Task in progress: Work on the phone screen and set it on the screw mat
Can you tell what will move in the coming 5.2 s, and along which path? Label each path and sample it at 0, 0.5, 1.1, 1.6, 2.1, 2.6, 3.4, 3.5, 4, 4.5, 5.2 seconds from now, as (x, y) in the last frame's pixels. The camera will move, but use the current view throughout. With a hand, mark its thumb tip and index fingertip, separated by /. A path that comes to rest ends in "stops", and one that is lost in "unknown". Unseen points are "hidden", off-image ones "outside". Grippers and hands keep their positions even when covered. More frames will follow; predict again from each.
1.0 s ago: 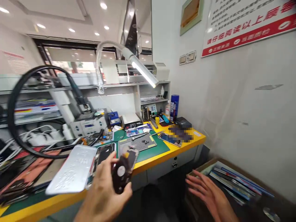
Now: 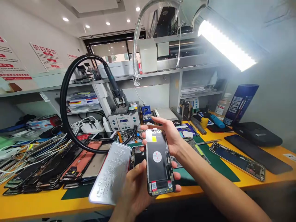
phone screen assembly: (159, 162) (154, 190) (152, 220) outside outside outside outside outside outside outside outside
clear protective film with yellow tab and round sticker: (157, 157) (153, 184) (151, 218) outside outside (139, 216) (135, 215) (136, 214) (136, 216) (138, 215) (140, 218)
left hand: (147, 158)/(167, 154) (140, 197)/(167, 180) outside/(168, 206) outside/(164, 211) outside/(166, 216) outside/(156, 205) outside/(145, 198) outside/(146, 198) outside/(143, 197) outside/(145, 200) outside/(153, 201)
right hand: (152, 118)/(143, 126) (162, 129)/(154, 136) (163, 178)/(157, 176) (161, 185)/(153, 185) (163, 186)/(158, 190) (163, 196)/(155, 188) outside outside outside outside outside

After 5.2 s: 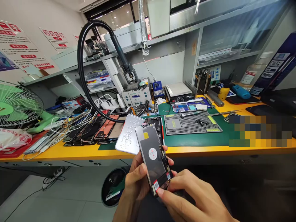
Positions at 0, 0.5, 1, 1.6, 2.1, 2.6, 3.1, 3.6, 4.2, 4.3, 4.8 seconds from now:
phone screen assembly: (154, 159) (155, 170) (157, 175) (157, 168) (156, 170) (156, 172) (155, 173) (156, 173) (159, 176) (161, 180) (166, 185)
clear protective film with yellow tab and round sticker: (153, 154) (154, 168) (157, 178) (160, 171) hidden hidden hidden hidden (162, 180) (163, 183) (168, 190)
left hand: (145, 166)/(163, 148) (144, 182)/(166, 160) (144, 198)/(159, 161) (162, 195)/(164, 151) (165, 195)/(166, 155) (163, 198)/(164, 155) (162, 202)/(163, 165) (167, 198)/(162, 156) (162, 207)/(168, 161) (161, 209)/(171, 166) (160, 211)/(176, 173)
right hand: (171, 195)/(161, 196) (177, 159)/(170, 157) (164, 152)/(156, 149) (156, 152)/(153, 153) (157, 154)/(156, 161) (156, 160)/(154, 162) (157, 162)/(152, 166) (159, 163)/(157, 162) (169, 166)/(158, 167) (170, 164)/(166, 173) (176, 170)/(173, 179)

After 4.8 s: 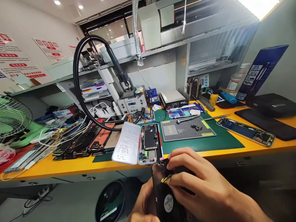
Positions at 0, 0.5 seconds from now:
clear protective film with yellow tab and round sticker: (168, 202) (174, 207)
right hand: (176, 180)/(173, 189) (182, 188)/(180, 204)

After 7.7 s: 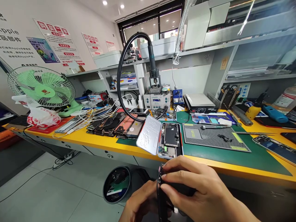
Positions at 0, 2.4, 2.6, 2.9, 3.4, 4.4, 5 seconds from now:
phone screen assembly: (162, 199) (168, 207) (165, 208) (168, 211) (169, 213) (169, 213) (171, 209)
right hand: (165, 184)/(161, 183) (167, 191)/(168, 185) (169, 197)/(165, 196) (168, 201)/(166, 200) (168, 199)/(166, 201) (170, 202)/(167, 199) (176, 196)/(169, 198)

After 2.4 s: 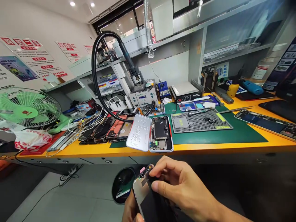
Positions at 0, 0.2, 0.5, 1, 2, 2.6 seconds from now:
phone screen assembly: (150, 199) (149, 200) (153, 203) (154, 204) (154, 204) (156, 200)
right hand: (149, 184)/(151, 178) (153, 190)/(149, 189) (151, 194)/(150, 193) (153, 192)/(150, 194) (156, 194)/(152, 192) (161, 187)/(152, 190)

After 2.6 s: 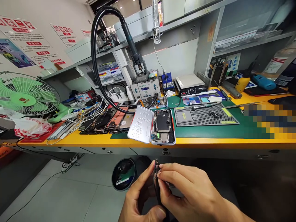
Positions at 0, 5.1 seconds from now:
right hand: (164, 178)/(156, 182) (235, 134)/(230, 134)

